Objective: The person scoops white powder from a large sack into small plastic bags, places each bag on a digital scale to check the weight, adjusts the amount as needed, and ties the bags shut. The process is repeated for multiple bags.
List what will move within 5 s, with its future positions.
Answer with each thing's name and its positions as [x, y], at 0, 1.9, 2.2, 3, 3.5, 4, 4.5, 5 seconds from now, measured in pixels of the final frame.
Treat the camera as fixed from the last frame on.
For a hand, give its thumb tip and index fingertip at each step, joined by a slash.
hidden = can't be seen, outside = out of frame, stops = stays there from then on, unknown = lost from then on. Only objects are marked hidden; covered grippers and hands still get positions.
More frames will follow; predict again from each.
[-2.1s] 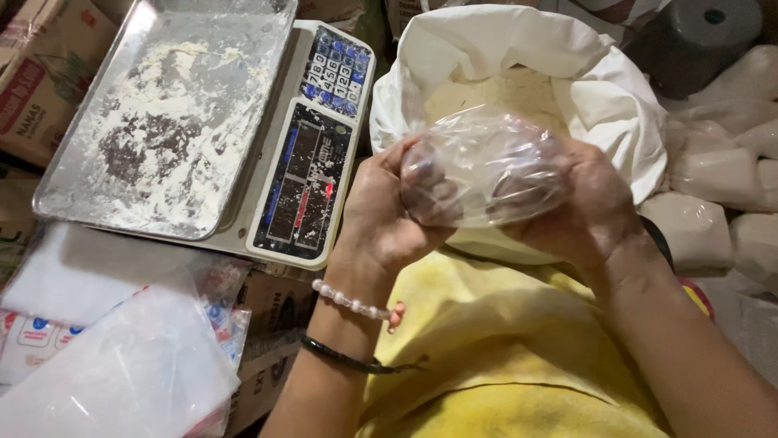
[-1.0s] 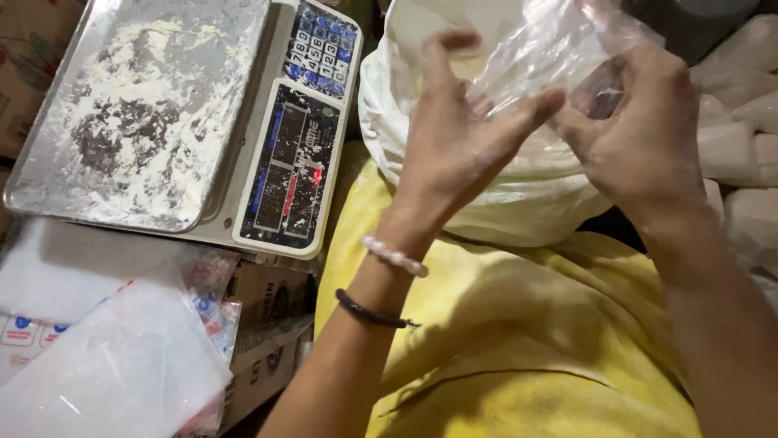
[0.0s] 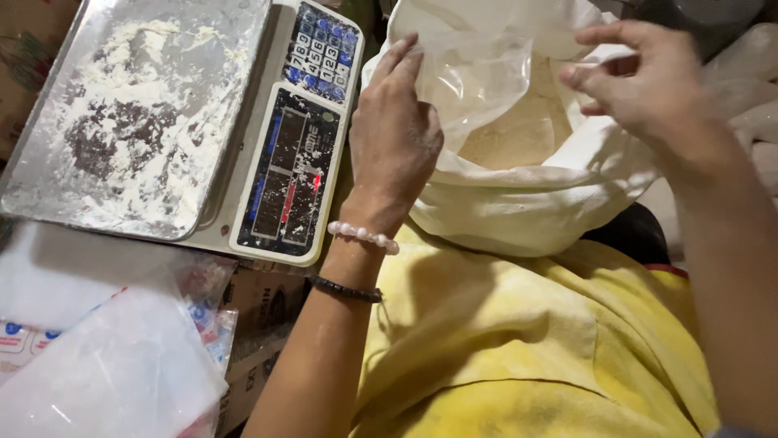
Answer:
small clear plastic bag: [474, 79] [497, 133] [503, 128] [502, 129] [496, 124] [500, 125] [506, 114] [499, 89]
translucent plastic scoop: hidden [481, 68] [483, 62] [479, 69] [475, 73] [481, 67] [506, 55] [575, 27]
left hand: [411, 103]/[418, 42] [460, 146]/[465, 148] [456, 151]/[463, 148] [457, 148]/[466, 145] [455, 146]/[463, 145] [473, 147]/[463, 145] [467, 140]/[471, 126] [465, 102]/[467, 112]
right hand: [561, 86]/[575, 53] [491, 93]/[507, 45] [483, 97]/[511, 33] [485, 105]/[501, 38] [473, 117]/[510, 61] [485, 77]/[496, 97] [537, 10]/[542, 26] outside

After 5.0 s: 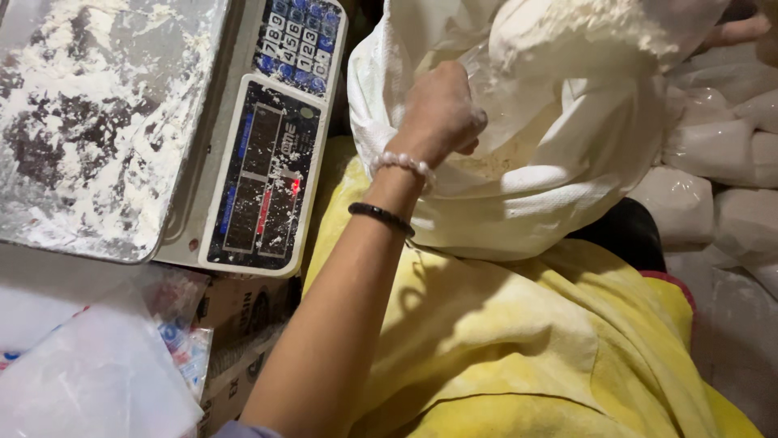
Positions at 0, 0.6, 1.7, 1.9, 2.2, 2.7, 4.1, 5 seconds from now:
small clear plastic bag: [501, 97] [501, 109] [463, 68] [450, 67] [454, 61] [451, 61] [465, 93] [462, 85]
translucent plastic scoop: [590, 30] [543, 49] [542, 53] [542, 54] [500, 94] [495, 125] [570, 24] [503, 32]
left hand: [463, 110]/[464, 121] [500, 98]/[488, 84] [441, 72]/[430, 17] [427, 68]/[420, 18] [432, 72]/[421, 16] [431, 74]/[417, 19] [464, 112]/[458, 67] [463, 111]/[453, 64]
right hand: outside [575, 25]/[594, 24] unknown

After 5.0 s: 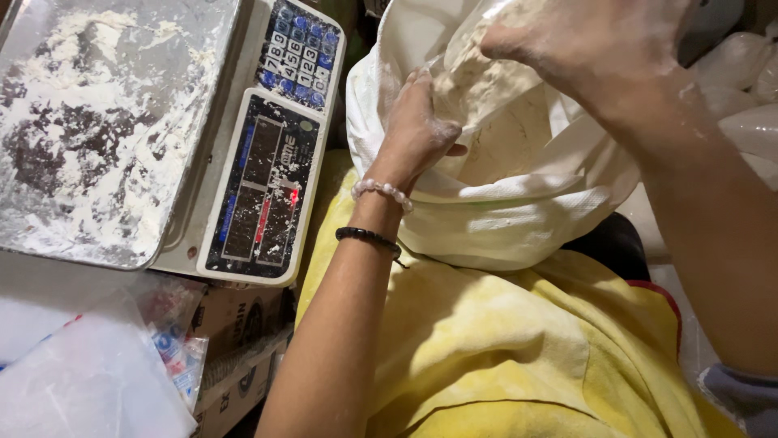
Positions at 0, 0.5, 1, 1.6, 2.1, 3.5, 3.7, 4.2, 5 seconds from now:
small clear plastic bag: [459, 103] [461, 102] [460, 115] [479, 102] [480, 106] [502, 92] [500, 93] [509, 80] outside
translucent plastic scoop: [498, 55] [488, 61] [557, 35] [546, 94] [538, 133] stops
left hand: [460, 127]/[451, 84] [456, 124]/[448, 85] [446, 131]/[432, 89] [476, 132]/[469, 109] [456, 119]/[437, 63] [489, 44]/outside [488, 48]/outside [494, 22]/outside outside
right hand: [506, 34]/[550, 14] [547, 33]/[540, 33] [575, 58]/[579, 21] [509, 91]/[518, 85] [521, 64]/[528, 67] outside/[575, 25] outside/[569, 28] outside/[587, 5] outside

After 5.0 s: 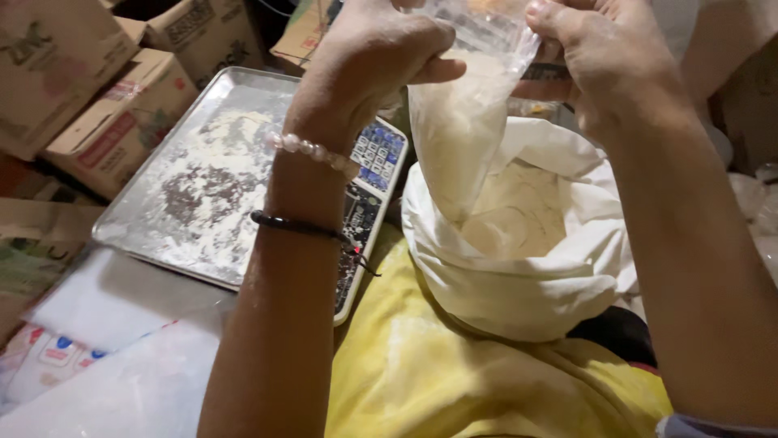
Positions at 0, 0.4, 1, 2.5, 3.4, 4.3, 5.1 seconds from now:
small clear plastic bag: [464, 109] [343, 89] [207, 113] [208, 134] [207, 120] stops
translucent plastic scoop: [501, 231] [501, 231] hidden hidden hidden hidden [495, 212]
left hand: [448, 33]/[441, 33] outside/[275, 15] [121, 43]/[123, 50] [117, 58]/[111, 48] [247, 202]/[181, 183] [478, 267]/[473, 252] [476, 263]/[473, 253]
right hand: [540, 9]/[530, 16] outside [200, 10]/[215, 35] [205, 42]/[243, 48] [272, 125]/[279, 101] [470, 220]/[477, 209] [487, 214]/[516, 181]

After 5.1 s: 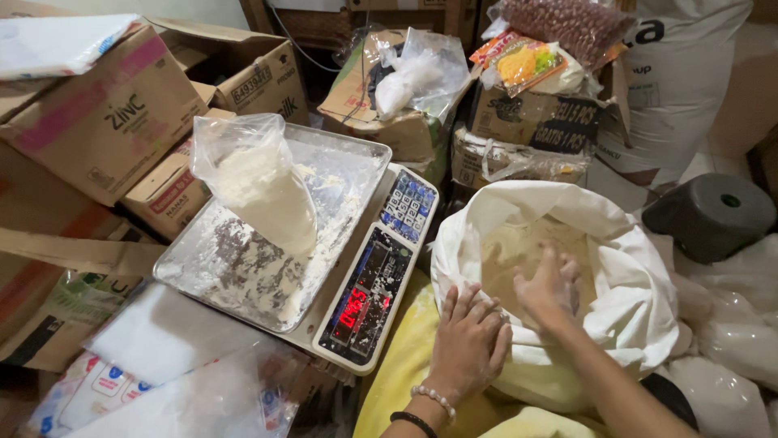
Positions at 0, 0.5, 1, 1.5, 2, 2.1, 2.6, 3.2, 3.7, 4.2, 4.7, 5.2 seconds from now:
translucent plastic scoop: [523, 270] [513, 283] [515, 279] [532, 276] [527, 281] [526, 279] [528, 279] [533, 264] [539, 259] [550, 241] [506, 190] [403, 138]
left hand: [505, 330]/[502, 319] [504, 331]/[502, 318] [503, 333]/[500, 321] [508, 328]/[501, 320] [517, 313]/[502, 319] [517, 312]/[503, 319] [518, 311]/[502, 319] [516, 308]/[502, 316] [516, 310]/[502, 317] [503, 272]/[504, 256] [407, 206]/[411, 187] [316, 193]/[318, 175]
right hand: [515, 273]/[544, 242] [507, 292]/[531, 270] [521, 289]/[523, 268] [526, 271]/[576, 245] [535, 280]/[557, 263] [524, 288]/[556, 260] [530, 279]/[557, 264] [552, 262]/[574, 252] [568, 251]/[578, 247] [593, 226]/[590, 229] [550, 166]/[537, 176] [439, 96]/[436, 105]

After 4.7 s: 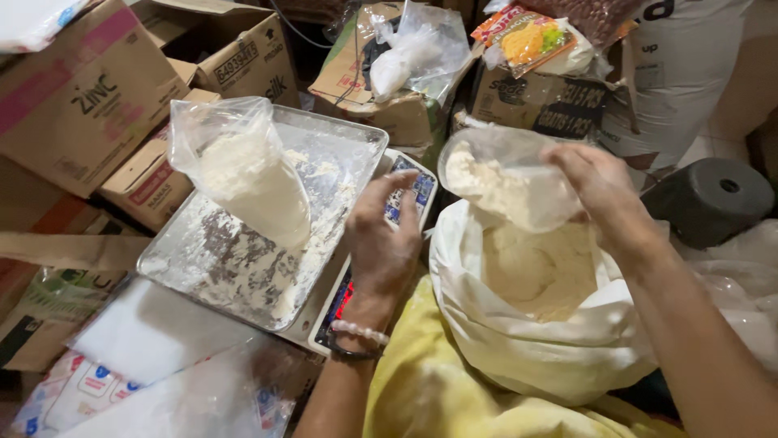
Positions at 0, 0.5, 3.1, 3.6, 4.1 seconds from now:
translucent plastic scoop: [511, 178] [403, 122] hidden hidden [219, 82]
left hand: [407, 195]/[411, 175] [309, 182]/[311, 163] [168, 181]/[164, 177] [168, 183]/[163, 178] [171, 189]/[168, 182]
right hand: [558, 152]/[543, 162] [441, 75]/[438, 86] unknown

